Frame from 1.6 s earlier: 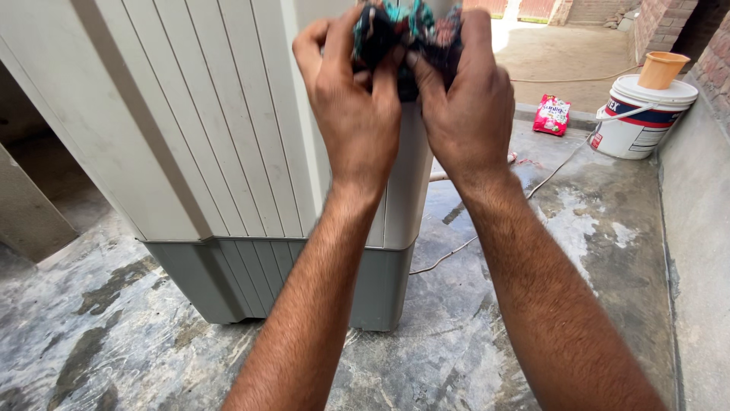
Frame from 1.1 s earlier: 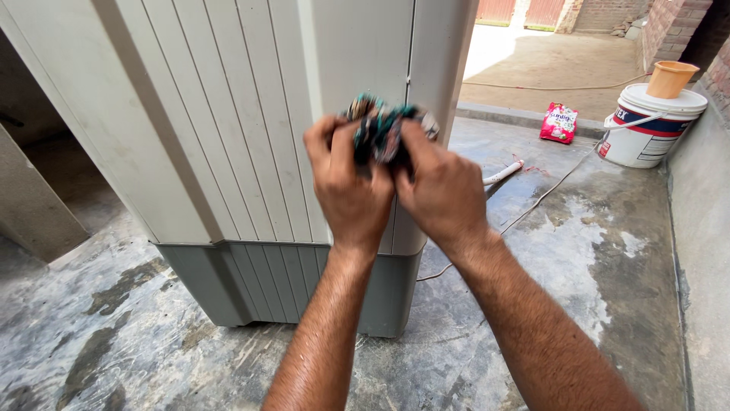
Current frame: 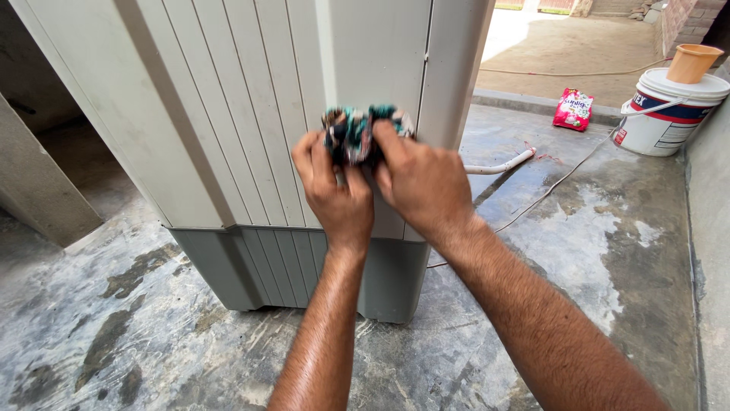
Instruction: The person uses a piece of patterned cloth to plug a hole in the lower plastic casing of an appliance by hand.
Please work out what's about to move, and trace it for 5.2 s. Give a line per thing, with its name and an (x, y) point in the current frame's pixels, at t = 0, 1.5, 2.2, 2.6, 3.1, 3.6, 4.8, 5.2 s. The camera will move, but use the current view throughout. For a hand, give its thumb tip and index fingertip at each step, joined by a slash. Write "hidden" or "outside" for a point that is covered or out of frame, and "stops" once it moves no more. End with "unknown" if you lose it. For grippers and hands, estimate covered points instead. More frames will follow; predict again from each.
teal and dark patterned cloth: (360, 134) (441, 201) (446, 212) (447, 159) (446, 179) (439, 170) (432, 202) (417, 282)
left hand: (344, 159)/(337, 131) (431, 214)/(424, 198) (437, 237)/(429, 217) (426, 217)/(414, 171) (382, 225)/(353, 191) (399, 229)/(344, 194) (398, 242)/(345, 221) (381, 276)/(351, 260)
right hand: (378, 158)/(382, 133) (444, 213)/(448, 199) (447, 224)/(438, 206) (439, 179)/(470, 123) (430, 194)/(445, 162) (426, 173)/(466, 134) (412, 213)/(456, 177) (401, 288)/(426, 261)

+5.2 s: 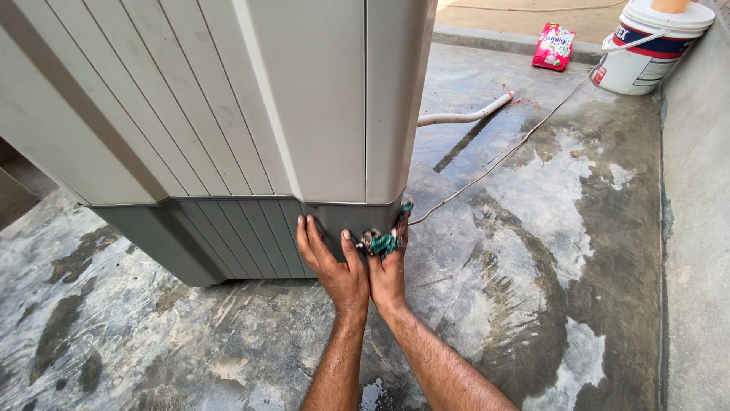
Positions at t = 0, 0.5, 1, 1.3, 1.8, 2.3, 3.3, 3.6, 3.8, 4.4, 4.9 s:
teal and dark patterned cloth: (387, 236) (389, 240) (387, 267) (387, 258) (397, 230) (395, 163) outside outside outside hidden hidden
left hand: (345, 232)/(309, 217) (334, 247)/(313, 237) (330, 259)/(324, 262) (348, 270)/(336, 266) (381, 252)/(374, 241) (443, 168)/(421, 155) unknown
right hand: (369, 244)/(395, 214) (384, 253)/(380, 237) (394, 264)/(385, 264) (399, 244)/(383, 244) (406, 227)/(394, 230) (420, 172)/(402, 173) outside outside outside unknown

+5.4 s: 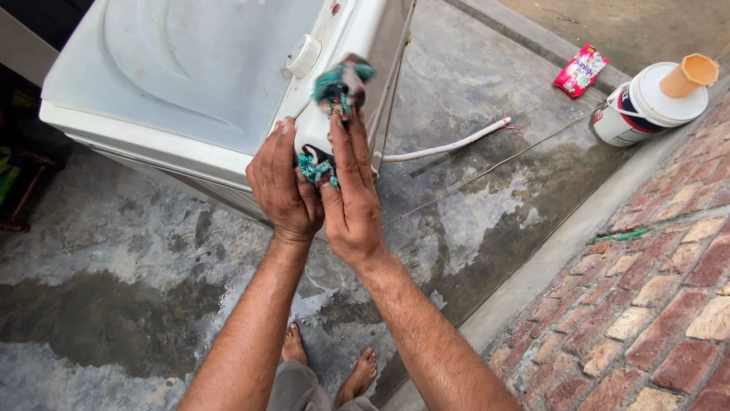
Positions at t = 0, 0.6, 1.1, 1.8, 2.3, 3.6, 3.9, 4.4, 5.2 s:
teal and dark patterned cloth: (333, 114) (383, 104) (340, 66) outside outside (302, 1) outside outside (350, 11)
left hand: (304, 163)/(288, 123) (347, 165)/(303, 122) (348, 157)/(305, 124) (314, 110)/(285, 111) (302, 101)/(274, 111) (290, 120)/(259, 128) (305, 123)/(261, 134) (385, 119)/(353, 110) (388, 90)/(369, 60)
right hand: (328, 173)/(345, 123) (385, 112)/(384, 91) (358, 78)/(339, 52) outside (301, 4)/(297, 10) (336, 41)/(304, 2) outside outside (378, 13)/(369, 1)

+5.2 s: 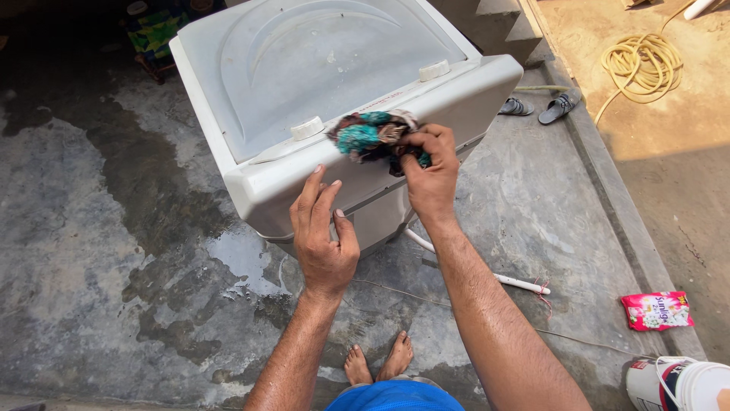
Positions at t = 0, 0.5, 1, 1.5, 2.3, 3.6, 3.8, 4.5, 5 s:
teal and dark patterned cloth: (379, 137) (359, 174) (429, 125) (455, 114) (492, 109) (457, 122) (468, 119) (514, 110) (525, 105)
left hand: (337, 216)/(337, 185) (323, 217)/(314, 191) (317, 217)/(304, 193) (403, 171)/(392, 135) (429, 140)/(432, 91) (423, 142)/(426, 91) stops
right hand: (401, 157)/(397, 144) (373, 179)/(382, 158) (437, 122)/(442, 107) (464, 127)/(483, 98) (496, 99)/(496, 53) (450, 115)/(452, 81) (462, 96)/(450, 74) (513, 95)/(494, 58) (518, 92)/(493, 60)

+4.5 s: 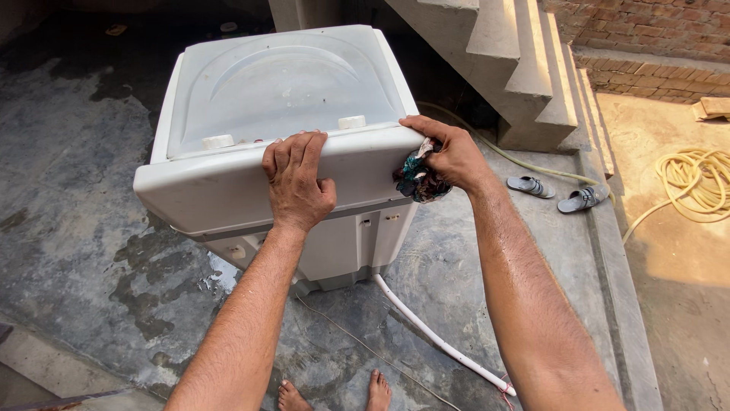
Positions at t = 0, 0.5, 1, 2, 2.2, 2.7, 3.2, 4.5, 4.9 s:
teal and dark patterned cloth: (420, 175) (427, 172) (420, 176) (428, 132) (424, 169) (421, 194) (384, 218) (314, 219) (375, 204)
left hand: (318, 184)/(323, 136) (319, 185)/(322, 137) (317, 184)/(323, 138) (318, 180)/(316, 141) (318, 180)/(316, 139) (318, 182)/(318, 141) (320, 186)/(324, 138) (286, 252)/(287, 227) (303, 240)/(281, 210)
right hand: (422, 161)/(403, 122) (421, 159)/(400, 124) (421, 155)/(408, 124) (439, 134)/(422, 139) (426, 171)/(434, 160) (425, 184)/(416, 171) (388, 222)/(405, 205) (323, 222)/(334, 207) (381, 209)/(386, 196)

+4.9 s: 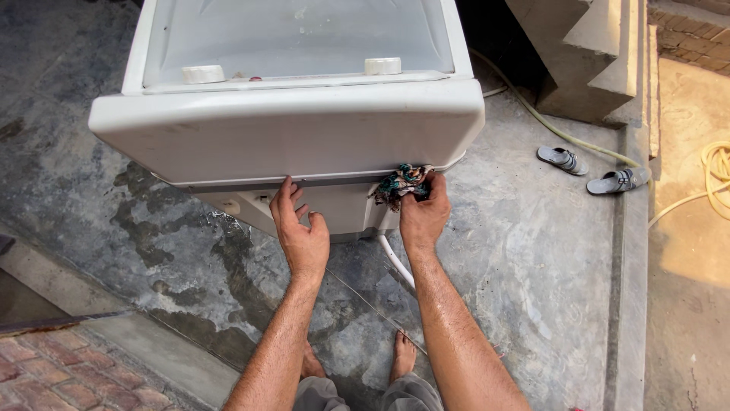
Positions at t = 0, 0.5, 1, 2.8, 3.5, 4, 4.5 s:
teal and dark patterned cloth: (401, 185) (375, 193) (422, 180) (449, 182) (404, 218) (387, 206) (381, 216)
left hand: (312, 216)/(290, 178) (344, 231)/(334, 199) (375, 208)/(373, 191) unknown
right hand: (408, 192)/(416, 177) (388, 198)/(398, 182) (423, 186)/(436, 175) (453, 185)/(454, 184) (409, 222)/(418, 219) (403, 213)/(398, 208) (397, 220)/(394, 218)

